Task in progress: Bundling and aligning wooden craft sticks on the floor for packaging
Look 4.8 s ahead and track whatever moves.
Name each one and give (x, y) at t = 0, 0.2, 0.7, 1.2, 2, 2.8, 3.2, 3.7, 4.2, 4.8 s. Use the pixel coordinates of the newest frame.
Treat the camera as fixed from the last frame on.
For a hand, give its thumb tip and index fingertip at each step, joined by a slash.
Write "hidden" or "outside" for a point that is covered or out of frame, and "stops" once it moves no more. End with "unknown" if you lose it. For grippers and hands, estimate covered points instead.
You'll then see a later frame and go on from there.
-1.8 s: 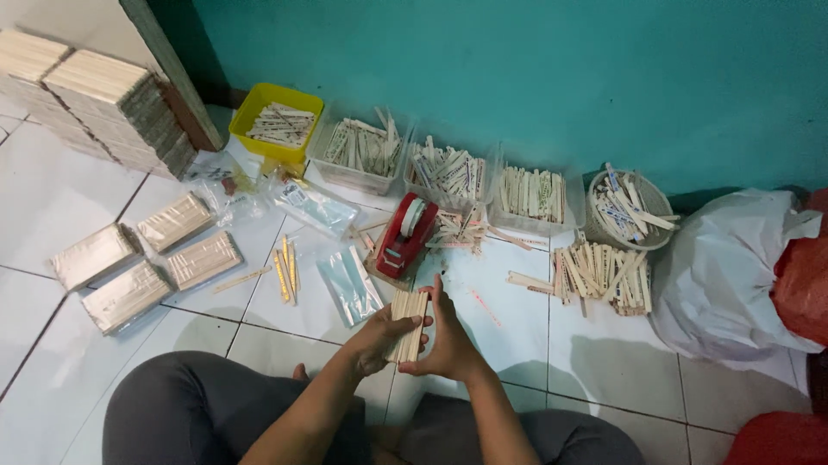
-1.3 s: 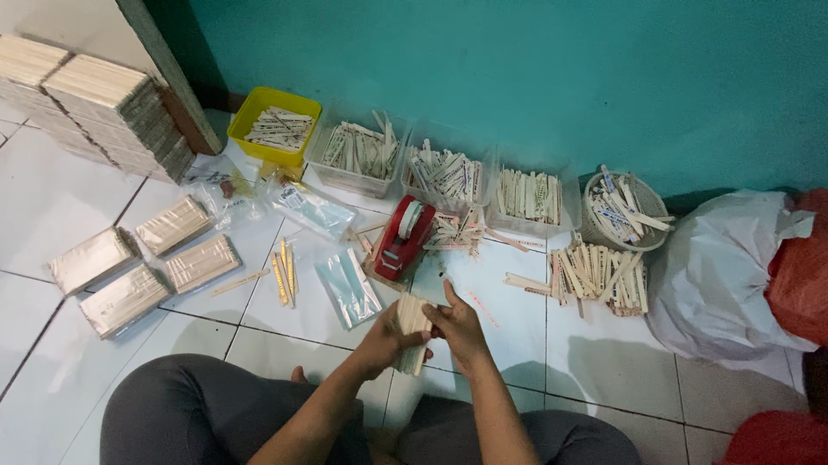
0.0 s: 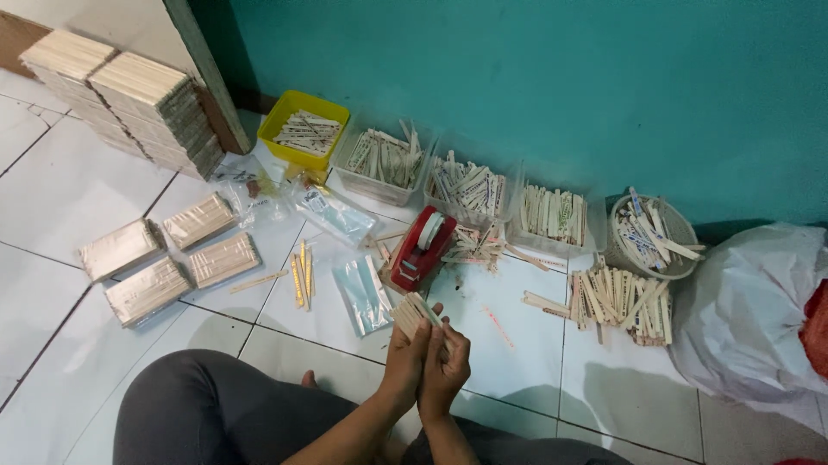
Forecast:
bundle of wooden craft sticks: (422, 323) (420, 322) (415, 324) (409, 331) (484, 314) (442, 325) (441, 323) (458, 319) (465, 318) (456, 324)
left hand: (424, 320)/(425, 301) (423, 319)/(429, 318) (415, 306)/(420, 293) (411, 308)/(420, 309) (338, 292)/(344, 302) (394, 317)/(387, 299) (383, 302)/(385, 310) (397, 322)/(383, 292) (382, 303)/(392, 297) (383, 304)/(396, 305)
right hand: (435, 333)/(441, 324) (433, 336)/(441, 327) (431, 333)/(435, 328) (439, 326)/(439, 326) (507, 310)/(502, 320) (467, 314)/(464, 319) (466, 313)/(467, 317) (484, 312)/(485, 315) (493, 314)/(495, 317) (484, 327)/(491, 324)

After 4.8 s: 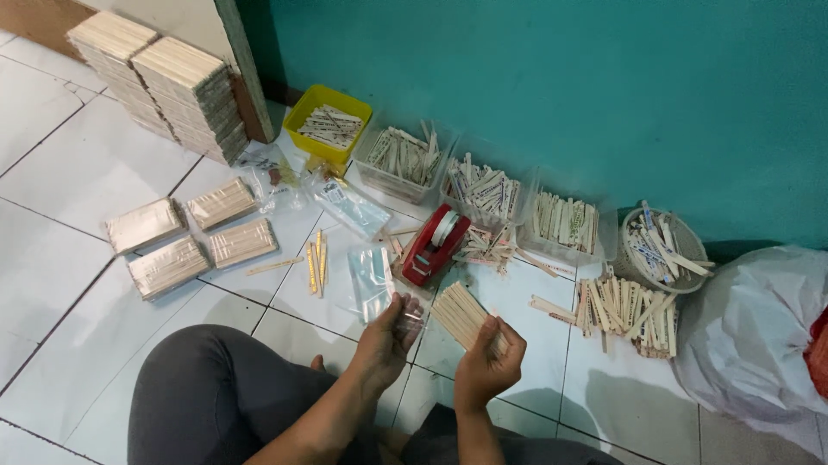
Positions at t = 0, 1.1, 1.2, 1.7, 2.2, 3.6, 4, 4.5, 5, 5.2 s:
bundle of wooden craft sticks: (466, 319) (449, 327) (447, 328) (438, 330) (435, 330) (401, 311) (397, 306) (294, 219) (207, 194) (206, 190)
left hand: (395, 295)/(407, 297) (392, 299)/(402, 295) (393, 298)/(404, 294) (402, 295)/(415, 298) (406, 299)/(416, 294) (426, 327)/(414, 310) (422, 327)/(416, 309) (321, 231)/(314, 228) (238, 186)/(230, 193) (233, 183)/(224, 192)
right hand: (493, 323)/(500, 322) (478, 331)/(478, 334) (476, 332)/(476, 335) (466, 335)/(467, 335) (463, 332)/(462, 334) (421, 360)/(416, 310) (409, 348)/(417, 314) (350, 286)/(367, 249) (314, 276)/(323, 275) (320, 276)/(326, 278)

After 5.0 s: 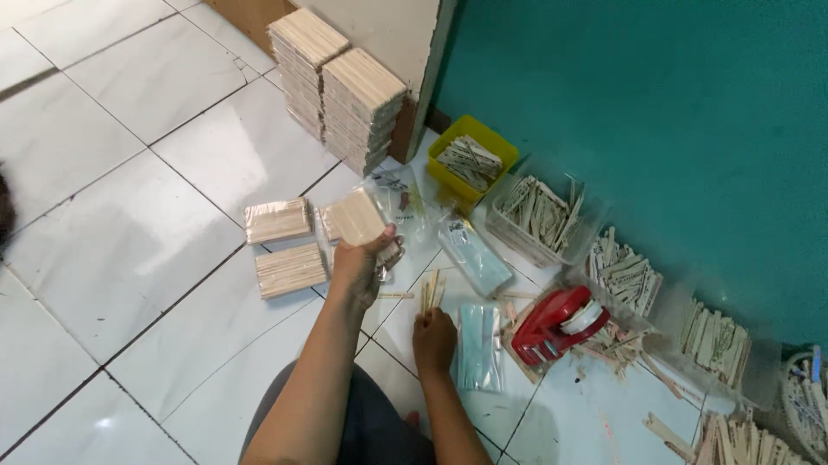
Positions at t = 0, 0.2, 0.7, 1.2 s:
right hand: (417, 315)/(425, 315) (425, 318)/(430, 320) (429, 336)/(433, 340) (438, 336)/(435, 345)

